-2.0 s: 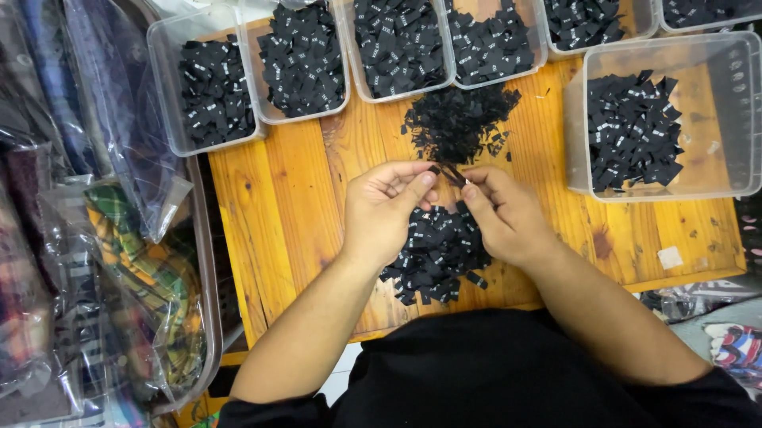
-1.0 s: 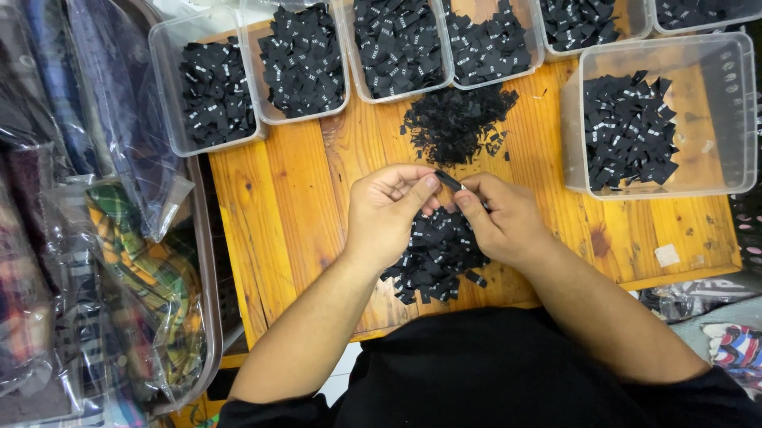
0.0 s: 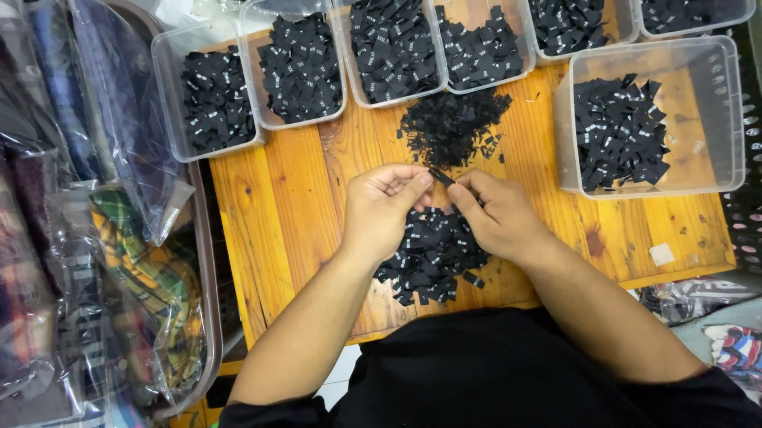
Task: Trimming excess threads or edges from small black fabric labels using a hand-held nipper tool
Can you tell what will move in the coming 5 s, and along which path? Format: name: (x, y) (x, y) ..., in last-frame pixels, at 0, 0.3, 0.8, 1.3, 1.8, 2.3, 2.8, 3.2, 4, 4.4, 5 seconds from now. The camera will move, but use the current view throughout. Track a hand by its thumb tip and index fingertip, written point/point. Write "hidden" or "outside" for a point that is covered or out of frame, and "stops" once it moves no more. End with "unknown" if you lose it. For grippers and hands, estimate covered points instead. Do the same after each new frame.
black thread nipper: (454, 184) (453, 187) (452, 188) (473, 169) (472, 171) (482, 162) (495, 177) (486, 178) (482, 183) (483, 184) (471, 175)
small black fabric label: (431, 171) (431, 175) (434, 177) (420, 184) (429, 186) (411, 178) (439, 195) (445, 184) (436, 182) (450, 192) (430, 174)
left hand: (426, 175)/(428, 170) (428, 178)/(429, 174) (429, 178)/(429, 172) (412, 170)/(427, 162) (422, 189)/(446, 167) (407, 182)/(419, 144) (438, 200)/(451, 167) (442, 189)/(440, 164) (435, 183)/(429, 171) (448, 195)/(442, 177) (430, 179)/(430, 159)
right hand: (451, 181)/(447, 194) (450, 185)/(445, 197) (450, 182)/(446, 198) (475, 169)/(462, 181) (454, 170)/(466, 156) (466, 166)/(479, 144) (466, 177)/(464, 161) (457, 188)/(456, 172) (452, 196)/(453, 176) (455, 191)/(458, 180) (471, 175)/(457, 173)

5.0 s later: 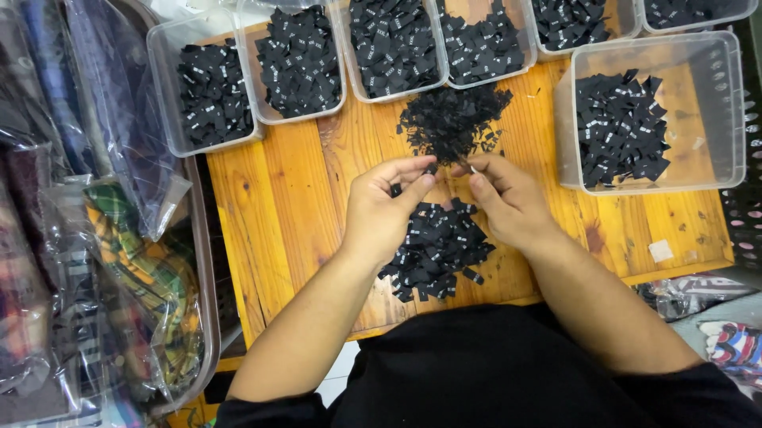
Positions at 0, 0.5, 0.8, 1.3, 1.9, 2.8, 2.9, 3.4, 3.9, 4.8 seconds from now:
black thread nipper: (473, 170) (458, 181) (457, 181) (457, 184) (458, 184) (479, 180) (480, 181) (579, 183) (523, 206) (472, 180)
small black fabric label: (431, 169) (434, 172) (436, 174) (437, 177) (436, 176) (449, 181) (450, 180) (545, 165) hidden hidden
small black fabric label: (395, 189) (395, 191) (397, 193) (397, 195) (395, 191) (404, 193) (405, 193) (424, 191) (428, 193) (404, 201)
left hand: (431, 174)/(431, 154) (430, 172)/(432, 163) (435, 176)/(438, 169) (436, 177)/(439, 172) (434, 176)/(438, 173) (450, 186)/(450, 173) (448, 186)/(450, 173) (407, 181)/(440, 153) (430, 188)/(439, 145) (446, 192)/(451, 176)
right hand: (473, 171)/(459, 168) (454, 183)/(446, 186) (453, 182)/(447, 189) (451, 183)/(450, 195) (456, 178)/(459, 196) (456, 187)/(456, 178) (456, 188)/(458, 181) (551, 170)/(559, 177) (494, 211)/(506, 186) (449, 195)/(453, 187)

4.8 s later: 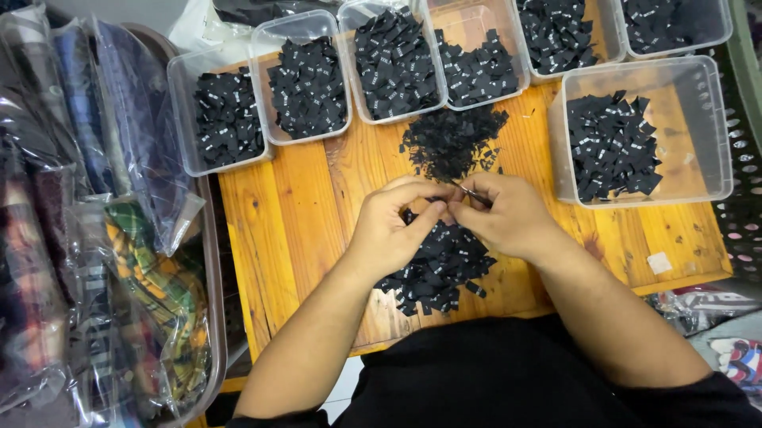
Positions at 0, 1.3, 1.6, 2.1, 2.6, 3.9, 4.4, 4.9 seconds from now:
black thread nipper: (473, 195) (453, 200) (453, 200) (453, 199) (453, 200) (456, 195) (475, 182) (470, 176)
small black fabric label: (408, 215) (428, 189) (429, 189) (430, 188) (429, 188) (429, 184) (421, 179) (418, 182)
left hand: (448, 206)/(453, 192) (427, 190)/(425, 179) (427, 190)/(426, 179) (429, 192)/(429, 185) (429, 192)/(430, 184) (427, 186)/(426, 181) (421, 185)/(424, 170) (415, 179)/(413, 170)
right hand: (451, 209)/(454, 203) (451, 205)/(443, 195) (452, 205)/(443, 194) (451, 205)/(442, 196) (448, 205)/(441, 196) (453, 193)/(450, 192) (473, 187)/(470, 171) (469, 186)/(470, 165)

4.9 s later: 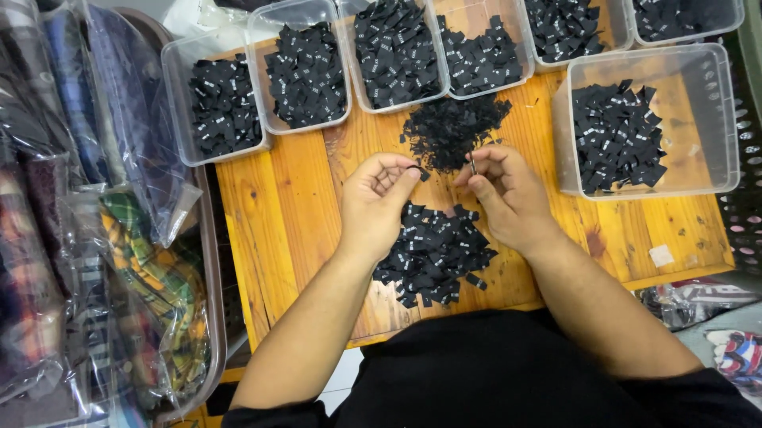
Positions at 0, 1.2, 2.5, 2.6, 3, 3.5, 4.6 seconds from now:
black thread nipper: (473, 166) (465, 174) (463, 188) stops
left hand: (417, 170)/(415, 160) (414, 169)/(418, 161) (426, 180)/(428, 172) stops
right hand: (472, 177)/(473, 156) (476, 178)/(473, 167) (458, 194)/(464, 184) (458, 194)/(464, 183) stops

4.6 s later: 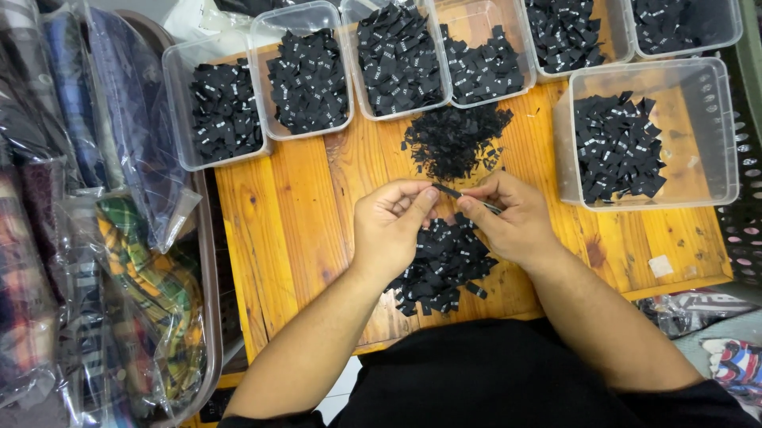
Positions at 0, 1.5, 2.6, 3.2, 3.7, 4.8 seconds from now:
black thread nipper: (464, 197) (652, 167) (495, 180) (461, 201) (459, 200) (483, 170)
small black fabric label: hidden (408, 215) (425, 193) (432, 187) (432, 187) (422, 175)
left hand: (431, 190)/(435, 183) (419, 223)/(428, 203) (422, 199)/(422, 186) (428, 191)/(431, 182) (430, 190)/(432, 185) (422, 183)/(423, 160)
right hand: (461, 197)/(467, 192) (642, 152)/(661, 115) (502, 187)/(493, 175) (464, 206)/(459, 194) (458, 206)/(456, 197) (489, 176)/(481, 168)

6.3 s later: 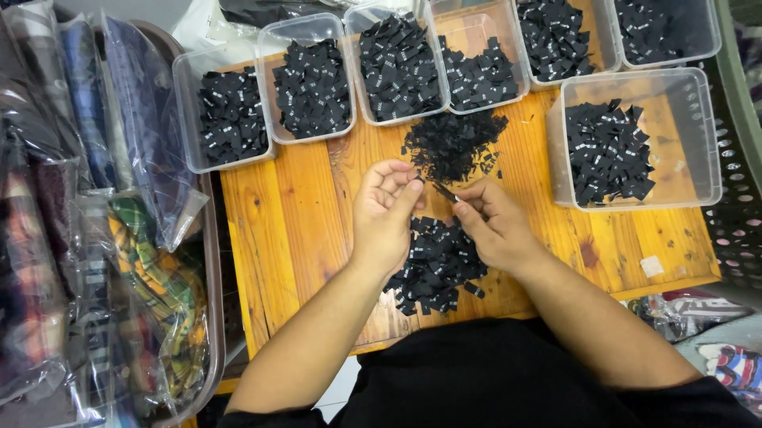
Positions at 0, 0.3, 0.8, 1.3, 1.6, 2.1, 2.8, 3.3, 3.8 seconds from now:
black thread nipper: (456, 199) (452, 201) (452, 201) (459, 197) (456, 201) (474, 184) (489, 189) (623, 177) (526, 211)
small black fabric label: (419, 178) (422, 182) (424, 182) (429, 185) (431, 187) (442, 190) (463, 193) hidden hidden
left hand: (418, 181)/(407, 167) (422, 186)/(408, 170) (424, 187)/(407, 173) (427, 188)/(409, 175) (431, 191)/(414, 180) (437, 195)/(429, 181) (447, 211)/(456, 181) (386, 213)/(397, 214) (384, 225)/(392, 229)
right hand: (461, 204)/(453, 194) (454, 208)/(450, 198) (452, 207)/(449, 198) (465, 203)/(458, 196) (454, 205)/(450, 199) (479, 190)/(468, 182) (470, 189)/(470, 187) (619, 172)/(625, 167) (518, 207)/(516, 186)

